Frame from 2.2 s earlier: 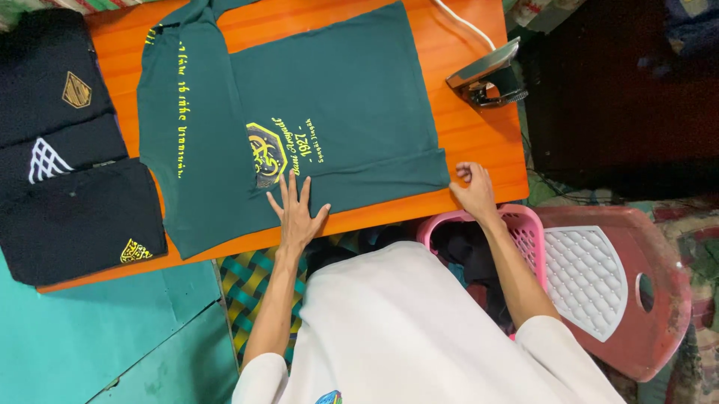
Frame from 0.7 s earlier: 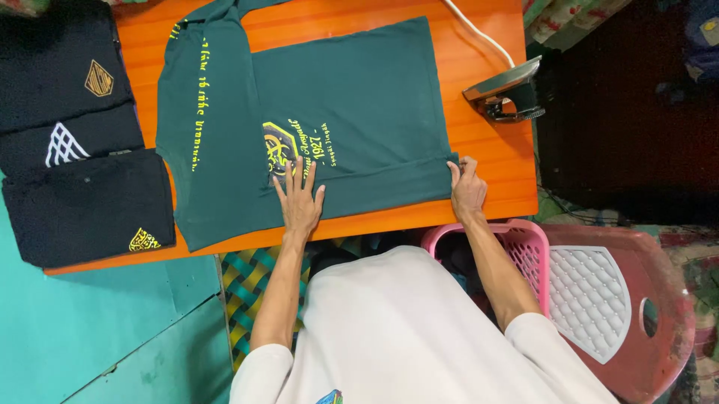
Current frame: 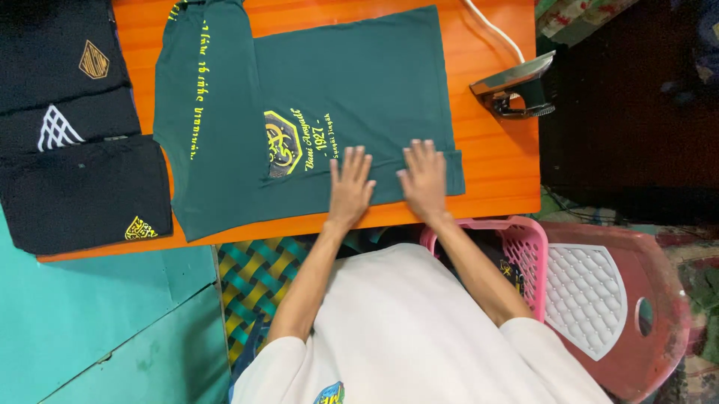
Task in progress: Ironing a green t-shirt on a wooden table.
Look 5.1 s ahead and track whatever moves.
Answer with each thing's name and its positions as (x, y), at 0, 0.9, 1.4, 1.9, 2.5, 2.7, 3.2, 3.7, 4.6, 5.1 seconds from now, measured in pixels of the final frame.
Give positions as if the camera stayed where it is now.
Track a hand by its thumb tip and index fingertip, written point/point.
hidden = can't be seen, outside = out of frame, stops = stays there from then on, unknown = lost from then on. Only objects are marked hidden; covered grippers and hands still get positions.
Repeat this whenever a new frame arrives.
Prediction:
green long-sleeved t-shirt: (306, 118) (306, 118) (306, 118) (306, 118) (306, 118) (306, 118) (306, 118) (301, 117) (322, 126) (313, 125)
left hand: (374, 182)/(365, 155) (308, 192)/(289, 168) (286, 210)/(265, 184) (254, 220)/(222, 202) (233, 214)/(204, 196) (230, 204)/(200, 187) (220, 185)/(189, 170) (205, 128)/(186, 114) stops
right hand: (400, 172)/(407, 149) (413, 175)/(433, 145) (405, 182)/(418, 153) (280, 211)/(266, 189) (237, 178)/(222, 157) (233, 125)/(233, 92) (228, 54)/(216, 20) outside outside outside

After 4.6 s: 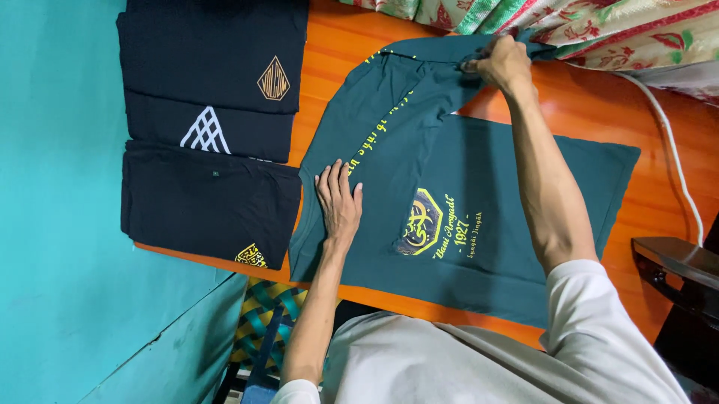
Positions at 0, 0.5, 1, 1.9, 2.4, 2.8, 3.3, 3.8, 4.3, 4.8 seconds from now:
left hand: (359, 185)/(346, 165) (359, 185)/(344, 165) (351, 182)/(350, 178) (349, 181)/(342, 172) (369, 219)/(344, 193) (352, 233)/(329, 208) (350, 275)/(330, 248) (367, 293)/(336, 251) (396, 295)/(389, 260) (457, 298)/(457, 273)
right hand: (463, 62)/(486, 53) (478, 61)/(471, 42) (466, 67)/(468, 42) (435, 40)/(433, 26) (394, 138)/(388, 108) (376, 183)/(369, 156) (371, 234)/(372, 205) (483, 278)/(517, 260) (533, 298)/(563, 280) (568, 337)/(587, 328)

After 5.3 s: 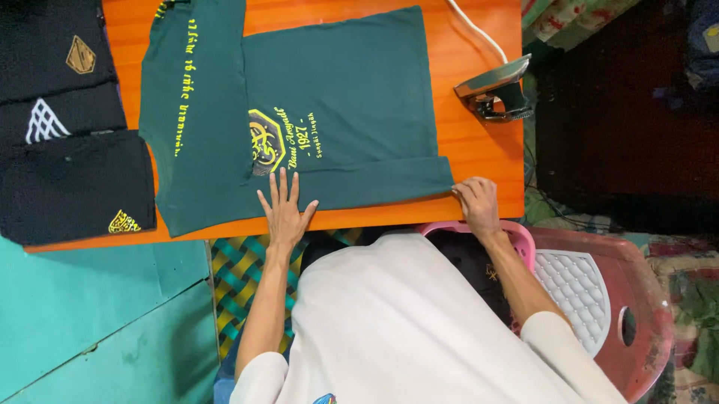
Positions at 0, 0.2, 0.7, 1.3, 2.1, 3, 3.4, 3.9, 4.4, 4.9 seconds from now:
left hand: (316, 202)/(296, 174) (317, 205)/(295, 176) (315, 207)/(298, 178) (236, 208)/(211, 187) (229, 215)/(185, 197) (217, 212)/(171, 197) (218, 216)/(173, 201) (218, 220)/(173, 206) (220, 220)/(175, 204) (310, 183)/(291, 150)
right hand: (454, 191)/(456, 187) (448, 198)/(449, 193) (402, 186)/(413, 157) (369, 175)/(377, 148) (215, 213)/(196, 194) (193, 91)/(175, 70) (204, 195)/(183, 179) (265, 217)/(254, 194) (422, 180)/(447, 163) (481, 106)/(498, 97)

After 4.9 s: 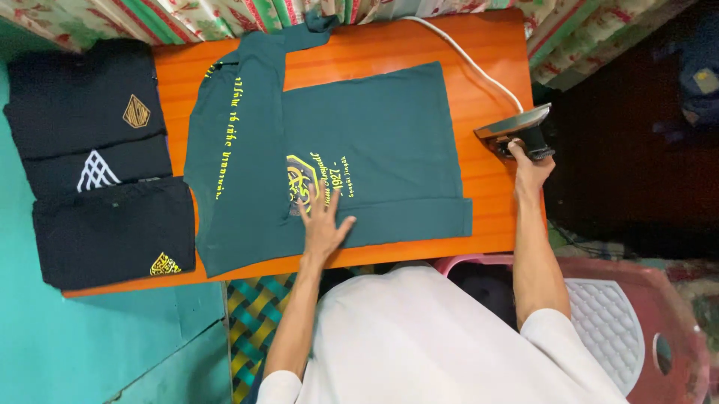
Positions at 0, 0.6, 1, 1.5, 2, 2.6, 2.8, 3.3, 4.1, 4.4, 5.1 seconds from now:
clothes iron with white cord: (517, 135) (439, 172) (326, 245) (436, 203) (432, 212) (419, 225) (433, 222) (353, 234) (266, 243) (253, 241) (267, 158)
left hand: (351, 219)/(333, 188) (307, 230)/(297, 210) (272, 239)/(255, 222) (265, 234)/(249, 219) (352, 244)/(322, 207) (361, 228)/(346, 203) (351, 235)/(339, 211) (233, 265)/(221, 263) (230, 264)/(228, 265) (229, 267)/(226, 268) (225, 265)/(219, 267)
right hand: (511, 143)/(526, 135) (437, 179)/(439, 189) (320, 258)/(325, 245) (425, 203)/(437, 203) (420, 210)/(426, 200) (411, 235)/(422, 223) (424, 228)/(432, 216) (353, 235)/(361, 222) (269, 250)/(285, 235) (258, 247)/(265, 228) (267, 165)/(289, 153)

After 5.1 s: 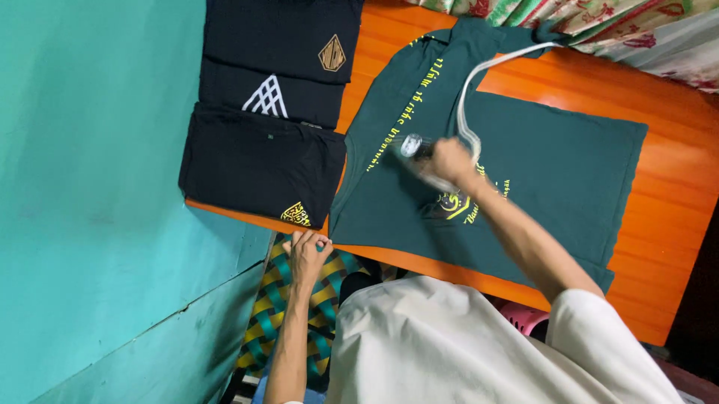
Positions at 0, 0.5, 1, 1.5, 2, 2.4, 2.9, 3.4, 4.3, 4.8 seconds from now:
clothes iron with white cord: (426, 158) (402, 156) (452, 82) (468, 64) (422, 167) (468, 130) (492, 81) (449, 95) (472, 75) (427, 164)
left hand: (331, 242)/(326, 242) (382, 190)/(363, 163) (384, 193)/(360, 164) (385, 190)/(360, 162) (385, 189)/(358, 162) (403, 189)/(376, 157) (431, 196)/(394, 148) (432, 193)/(395, 146) (411, 191)/(383, 160) (373, 224)/(342, 196)
right hand: (415, 163)/(437, 158) (398, 161)/(410, 150) (445, 83)/(466, 81) (460, 55)/(482, 56) (410, 171)/(421, 163) (458, 133)/(473, 130) (481, 76)/(501, 79) (443, 99)/(466, 97) (463, 70)/(481, 66) (419, 166)/(434, 163)

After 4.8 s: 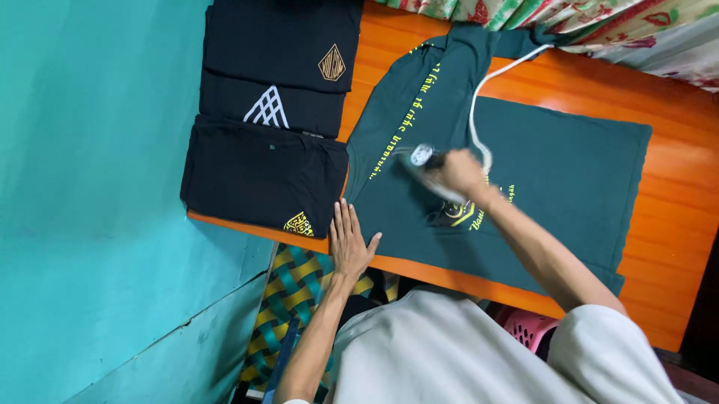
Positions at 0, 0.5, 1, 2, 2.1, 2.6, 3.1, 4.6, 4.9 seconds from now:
clothes iron with white cord: (434, 171) (404, 181) (472, 75) (401, 192) (418, 188) (402, 227) (444, 220) (436, 179) (408, 180)
left hand: (380, 233)/(349, 205) (404, 210)/(367, 182) (405, 206)/(368, 174) (371, 225)/(358, 202) (370, 240)/(359, 215) (346, 247)/(338, 244) (344, 246)/(341, 247) (341, 246)/(324, 244) (382, 207)/(369, 186)
right hand: (425, 173)/(441, 169) (393, 187)/(403, 175) (460, 64)/(474, 64) (399, 195)/(407, 183) (411, 188)/(430, 183) (397, 233)/(407, 221) (434, 215)/(448, 218) (427, 173)/(440, 168) (401, 181)/(419, 174)

